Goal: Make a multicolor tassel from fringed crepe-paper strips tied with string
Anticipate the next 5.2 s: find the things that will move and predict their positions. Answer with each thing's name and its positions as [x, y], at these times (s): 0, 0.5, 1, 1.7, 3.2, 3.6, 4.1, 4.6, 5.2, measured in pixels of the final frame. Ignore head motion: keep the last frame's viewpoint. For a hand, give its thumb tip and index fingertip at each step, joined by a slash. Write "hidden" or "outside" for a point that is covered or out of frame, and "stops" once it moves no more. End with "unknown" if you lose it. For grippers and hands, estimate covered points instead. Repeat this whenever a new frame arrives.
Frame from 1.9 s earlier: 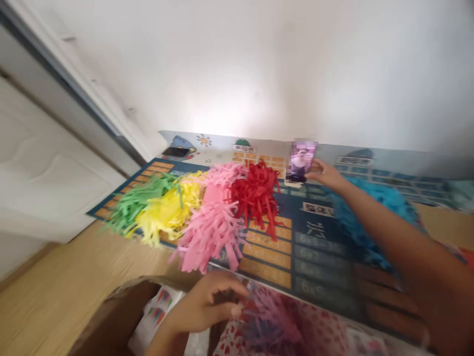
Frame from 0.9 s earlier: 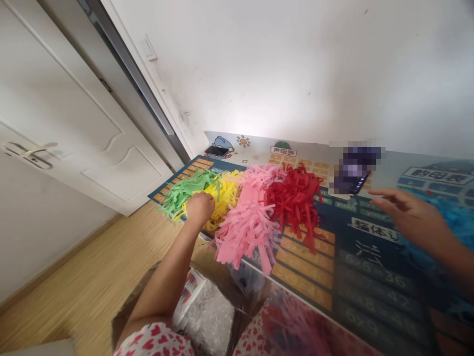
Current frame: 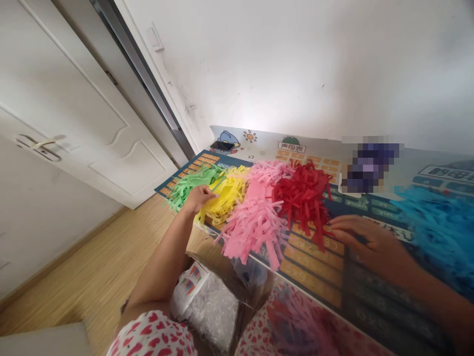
yellow fringed crepe-paper sheet: [221, 199] [220, 199] [215, 202] [208, 198] [448, 286] [434, 304] [408, 285] [398, 272] [403, 275]
left hand: [219, 195]/[210, 197] [224, 196]/[216, 193] [215, 199]/[212, 197] [198, 172]/[198, 173] [356, 274]/[371, 272] [365, 302]/[375, 300] [350, 259]/[342, 263] [350, 253]/[336, 251] [346, 252]/[336, 251]
right hand: [335, 232]/[328, 231] [227, 206]/[219, 191] [224, 204]/[221, 201] [219, 207]/[219, 206] [432, 262]/[413, 237] outside/[440, 333] [401, 284]/[399, 292] [396, 275]/[399, 284] [394, 274]/[399, 283]

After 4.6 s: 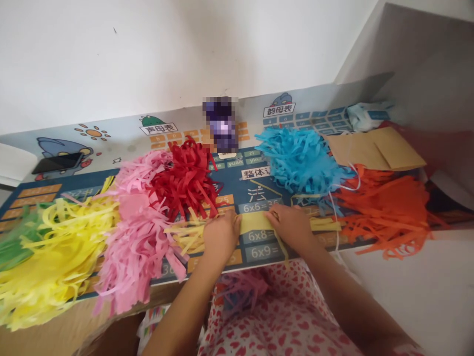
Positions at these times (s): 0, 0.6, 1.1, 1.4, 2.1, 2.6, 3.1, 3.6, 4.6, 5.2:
left hand: [238, 217]/[232, 220] [235, 219]/[231, 221] [235, 220]/[231, 220] [234, 219]/[231, 220] [242, 230]/[243, 229] [240, 231]/[240, 230] [240, 232]/[241, 230] [243, 233]/[242, 226] [235, 224]/[236, 225] [234, 217]/[230, 224]
right hand: [267, 212]/[272, 216] [267, 212]/[272, 215] [267, 211]/[272, 214] [267, 212]/[272, 215] [268, 212]/[271, 208] [268, 229]/[262, 223] [279, 213]/[273, 217] [263, 222]/[258, 223] [263, 216]/[266, 218] [262, 211]/[270, 215]

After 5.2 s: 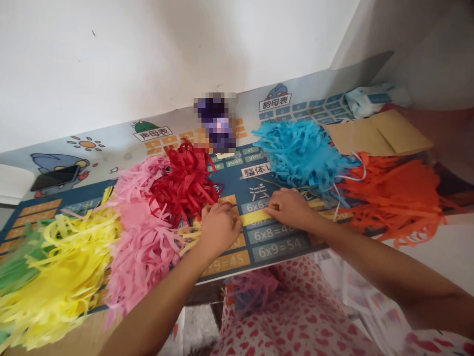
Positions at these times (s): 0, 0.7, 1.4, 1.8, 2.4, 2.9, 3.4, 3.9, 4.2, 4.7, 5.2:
left hand: [237, 218]/[234, 225] [249, 227]/[246, 225] [241, 226]/[244, 223] [237, 222]/[238, 224] [237, 218]/[235, 223] [246, 227]/[247, 226] [244, 222]/[245, 225] [244, 224]/[242, 226] [242, 223]/[241, 226] [250, 227]/[255, 223] [253, 219]/[252, 225]
right hand: [265, 209]/[275, 213] [271, 220]/[271, 220] [270, 212]/[275, 215] [274, 213]/[277, 213] [274, 208]/[278, 211] [271, 217]/[273, 219] [262, 219]/[265, 220] [270, 211]/[271, 211] [271, 210]/[272, 211] [269, 210]/[266, 212] [256, 218]/[264, 220]

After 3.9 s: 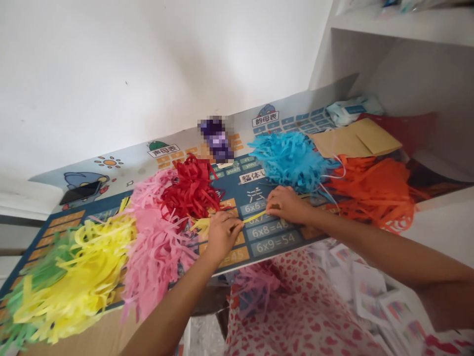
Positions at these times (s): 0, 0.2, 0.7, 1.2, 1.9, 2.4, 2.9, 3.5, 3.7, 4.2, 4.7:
yellow fringed crepe-paper sheet: [254, 217] [254, 216] [254, 216] [252, 216] [275, 277] [268, 277] [258, 273] [245, 276] [236, 272] [241, 276] [242, 271]
thin gold twist tie: hidden hidden hidden hidden hidden hidden hidden hidden hidden [246, 163] [243, 234]
left hand: [243, 222]/[242, 225] [241, 222]/[241, 225] [248, 225]/[253, 221] [251, 217]/[250, 223] [243, 251]/[249, 249] [243, 244]/[246, 243] [244, 246]/[250, 242] [236, 243]/[247, 247] [225, 235]/[235, 235] [231, 236]/[240, 233] [236, 237]/[245, 242]
right hand: [266, 211]/[268, 211] [267, 210]/[269, 211] [265, 210]/[263, 212] [253, 216]/[260, 218] [247, 246]/[249, 247] [251, 236]/[248, 237] [254, 239]/[244, 238] [242, 223]/[246, 225] [258, 164]/[257, 166] [254, 169]/[252, 170] [246, 235]/[244, 233]

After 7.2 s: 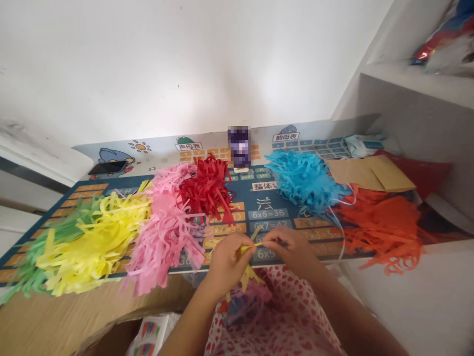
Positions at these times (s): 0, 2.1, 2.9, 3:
yellow fringed crepe-paper sheet: [247, 274] [250, 263] [247, 279] [247, 279]
white string: [340, 226] [337, 224] [310, 222] [310, 222]
left hand: [254, 246]/[254, 247] [247, 238]/[249, 237] [233, 246]/[233, 246] [234, 246]/[233, 246]
right hand: [263, 241]/[262, 245] [325, 134]/[321, 145] [249, 246]/[246, 254] [249, 246]/[246, 254]

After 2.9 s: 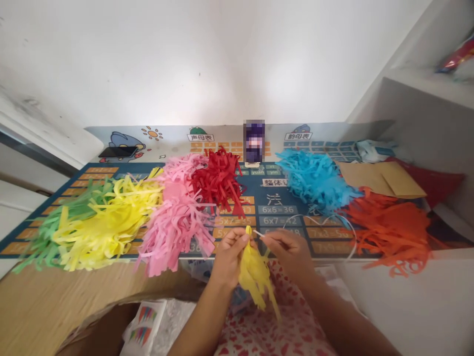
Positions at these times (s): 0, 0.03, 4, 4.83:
yellow fringed crepe-paper sheet: [254, 271] [254, 271] [239, 286] [239, 286]
green fringed crepe-paper sheet: [63, 216] [63, 216] [83, 206] [19, 167]
left hand: [249, 236]/[247, 236] [250, 236]/[247, 236] [75, 223]/[77, 223] outside

